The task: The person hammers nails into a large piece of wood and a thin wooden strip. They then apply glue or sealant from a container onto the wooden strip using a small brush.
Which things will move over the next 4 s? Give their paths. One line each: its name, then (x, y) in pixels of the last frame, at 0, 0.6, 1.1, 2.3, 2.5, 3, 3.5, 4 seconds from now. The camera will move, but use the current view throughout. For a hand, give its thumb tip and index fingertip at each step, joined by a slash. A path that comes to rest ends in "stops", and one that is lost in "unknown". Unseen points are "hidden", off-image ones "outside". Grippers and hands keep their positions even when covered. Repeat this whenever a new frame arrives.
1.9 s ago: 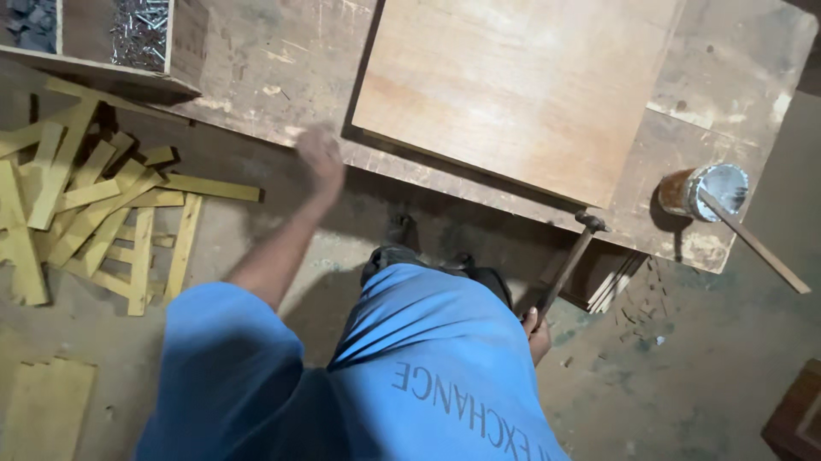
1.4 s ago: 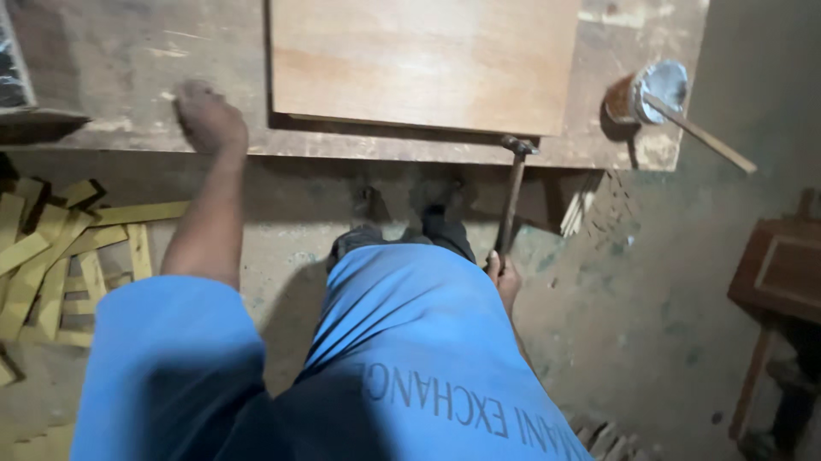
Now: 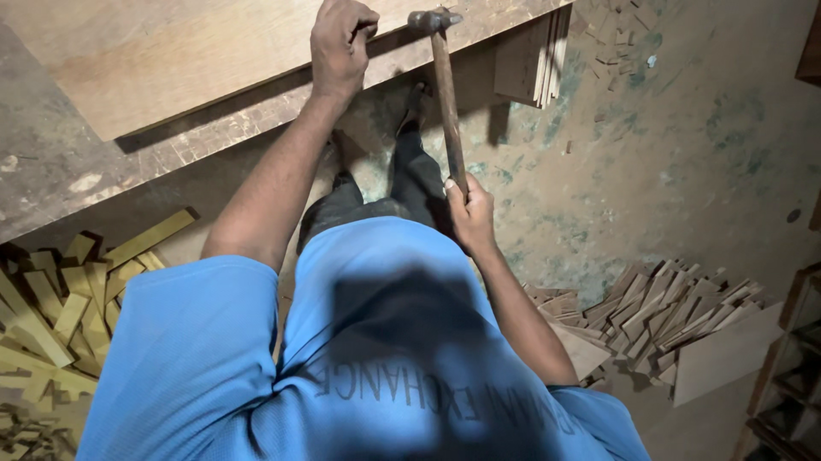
wooden-handled hammer: (448, 102) (426, 98) (422, 92) (452, 79) (452, 80) (423, 99) (419, 96) (409, 82)
left hand: (365, 24)/(367, 20) (370, 28)/outside (367, 32)/(361, 5) (333, 47)/(333, 29) (331, 45)/(338, 22) (333, 48)/(339, 20) (334, 57)/(336, 27) (337, 55)/(335, 23)
right hand: (450, 181)/(448, 186) (444, 172)/(447, 169) (439, 169)/(443, 167) (490, 103)/(512, 89) (490, 105)/(510, 88) (467, 146)/(476, 141) (426, 164)/(432, 166) (426, 162)/(434, 163)

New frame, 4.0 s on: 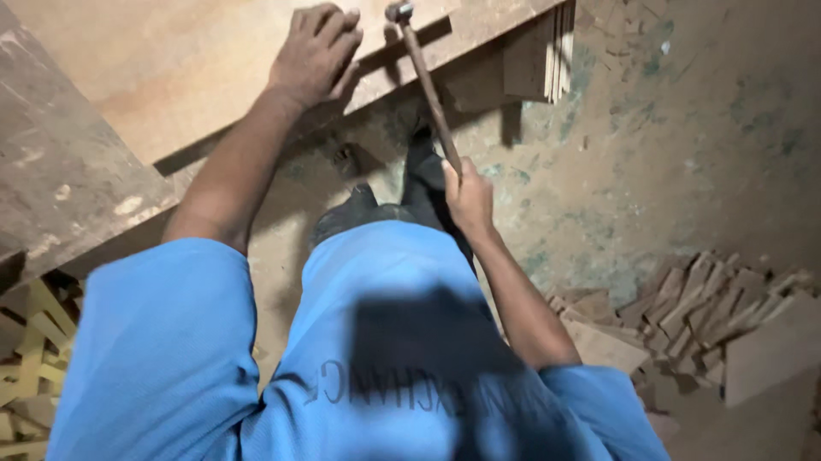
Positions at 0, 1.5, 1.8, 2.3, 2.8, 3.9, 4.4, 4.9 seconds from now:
wooden-handled hammer: (428, 90) (448, 69) (455, 68) (480, 81) (482, 100) (437, 89) (415, 88) (403, 97)
left hand: (357, 68)/(355, 37) (88, 168)/(80, 178) (110, 77)/(91, 59) (348, 22)/(350, 19) (348, 27)/(348, 26) (343, 33)/(339, 30) (337, 36)/(337, 32) (334, 33)/(334, 30)
right hand: (447, 168)/(455, 169) (451, 149)/(452, 157) (456, 149)/(464, 156) (474, 166)/(474, 164) (467, 168)/(472, 166) (456, 166)/(463, 173) (445, 167)/(451, 167) (442, 167)/(450, 167)

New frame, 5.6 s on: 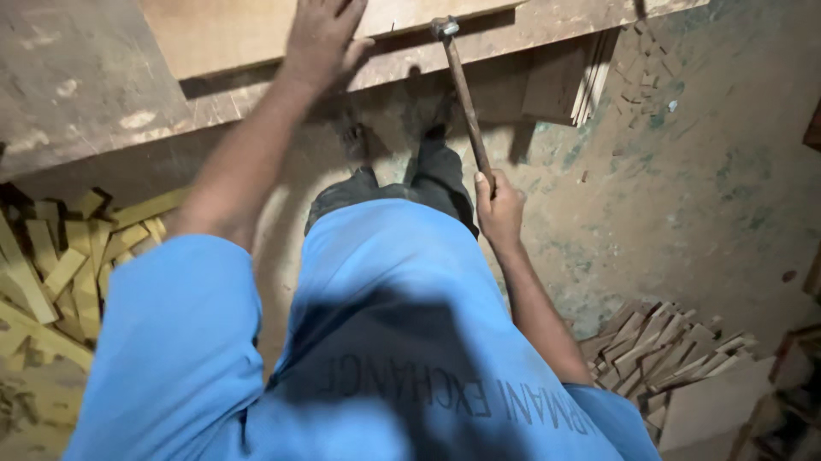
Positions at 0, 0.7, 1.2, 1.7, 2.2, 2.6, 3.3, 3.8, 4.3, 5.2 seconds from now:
wooden-handled hammer: (466, 102) (470, 81) (465, 92) (453, 67) (563, 177) (572, 210) (455, 77) (435, 56) (421, 66) (420, 54)
left hand: (369, 43)/outside (353, 48)/(359, 12) (350, 45)/(357, 11) (351, 48)/(357, 16) (345, 51)/(358, 11) (343, 49)/(356, 10) (332, 43)/(355, 3) (228, 75)/(225, 58) outside outside
right hand: (478, 176)/(482, 180) (501, 110)/(522, 90) (500, 108)/(523, 87) (472, 163)/(470, 168) (475, 175)/(472, 175) (472, 170)/(474, 165) (456, 149)/(467, 161) (431, 135)/(445, 145) (400, 133)/(414, 137) (396, 136)/(406, 146)

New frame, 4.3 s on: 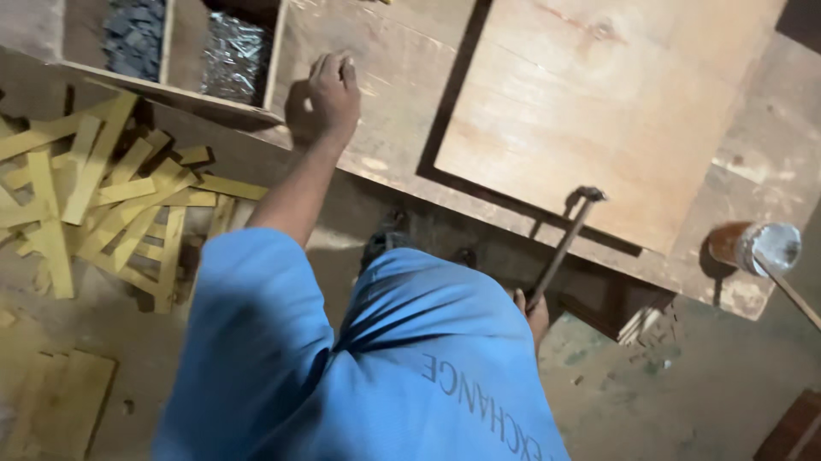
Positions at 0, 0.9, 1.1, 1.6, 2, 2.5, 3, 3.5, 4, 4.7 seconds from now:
wooden-handled hammer: (562, 250) (561, 240) (561, 241) (562, 234) (563, 238) (567, 241) (561, 244) (588, 251) (573, 235) (550, 222)
small bunch of metal nails: hidden hidden hidden (229, 37) (341, 81) (356, 98) (370, 103) (385, 109) hidden hidden
left hand: (345, 63)/(340, 54) (238, 69)/(234, 68) (238, 65)/(233, 61) (235, 33)/(234, 27) (345, 80)/(344, 76) (354, 89)/(354, 83) (383, 98)/(384, 93) (522, 171)/(523, 169) (512, 159)/(506, 156) (513, 165)/(515, 162)
right hand: (520, 282)/(526, 289) (511, 280)/(513, 290) (508, 279)/(510, 289) (506, 273)/(507, 279) (509, 276)/(510, 281) (515, 281)/(518, 288) (527, 293)/(526, 300) (563, 306)/(560, 318) (563, 294)/(564, 305) (559, 282)/(561, 286)

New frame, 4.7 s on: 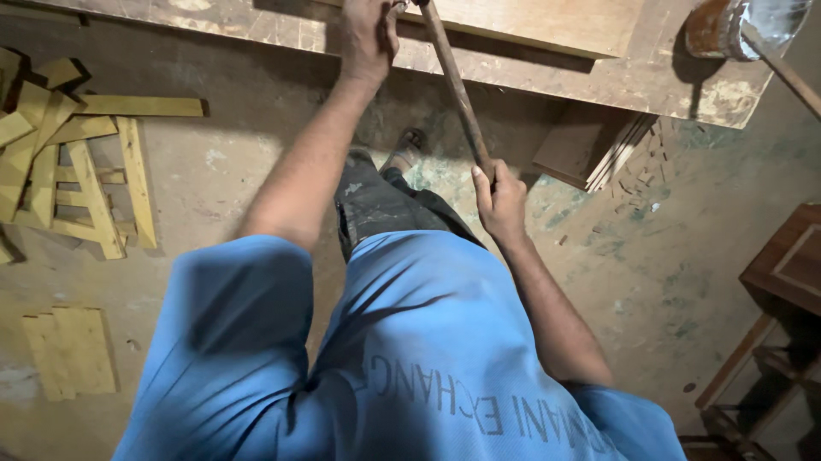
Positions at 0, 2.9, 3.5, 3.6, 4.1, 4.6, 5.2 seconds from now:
wooden-handled hammer: (455, 85) (468, 91) (586, 196) (450, 85) (472, 72) (464, 83) (421, 72)
right hand: (476, 167)/(482, 172) (483, 162)/(492, 166) (502, 173)/(500, 177) (482, 161)/(488, 162) (460, 167)/(464, 177) (434, 166)/(432, 183) (404, 169)/(404, 184)

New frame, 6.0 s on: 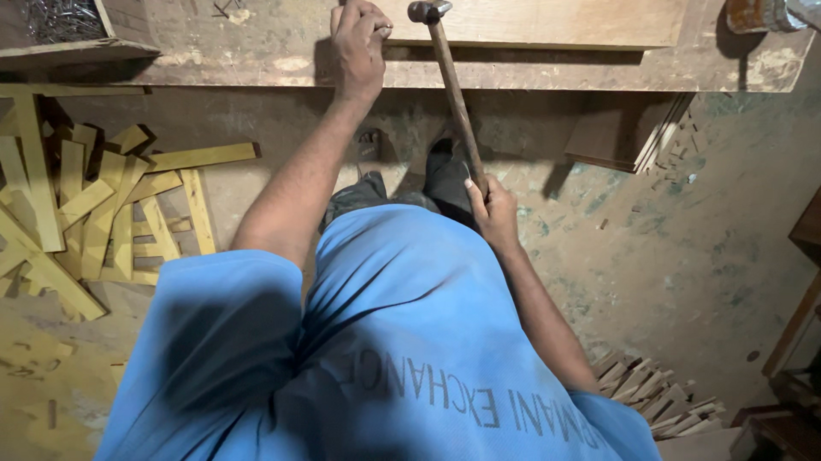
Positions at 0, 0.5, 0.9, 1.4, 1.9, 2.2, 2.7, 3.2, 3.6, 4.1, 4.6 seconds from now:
wooden-handled hammer: (454, 95) (452, 92) (446, 93) (452, 87) (464, 93) (473, 98) (460, 93) (443, 87) (484, 99) (453, 83) (464, 116)
left hand: (384, 25)/(386, 29) (381, 27)/(382, 23) (380, 30)/(382, 27) (381, 32)/(382, 28) (386, 31)/(385, 27) (381, 43)/(382, 3) (377, 36)/(377, 8) (374, 37)/(377, 11) (369, 40)/(376, 9) (372, 37)/(376, 7) (372, 35)/(372, 3)
right hand: (469, 181)/(475, 189) (469, 180)/(475, 182) (467, 178)/(474, 182) (472, 179)/(475, 178) (478, 183)/(483, 191) (484, 183)/(487, 193) (475, 181)/(479, 188) (474, 172)/(479, 166) (474, 176)/(478, 178) (468, 171)/(476, 179) (464, 175)/(471, 168)

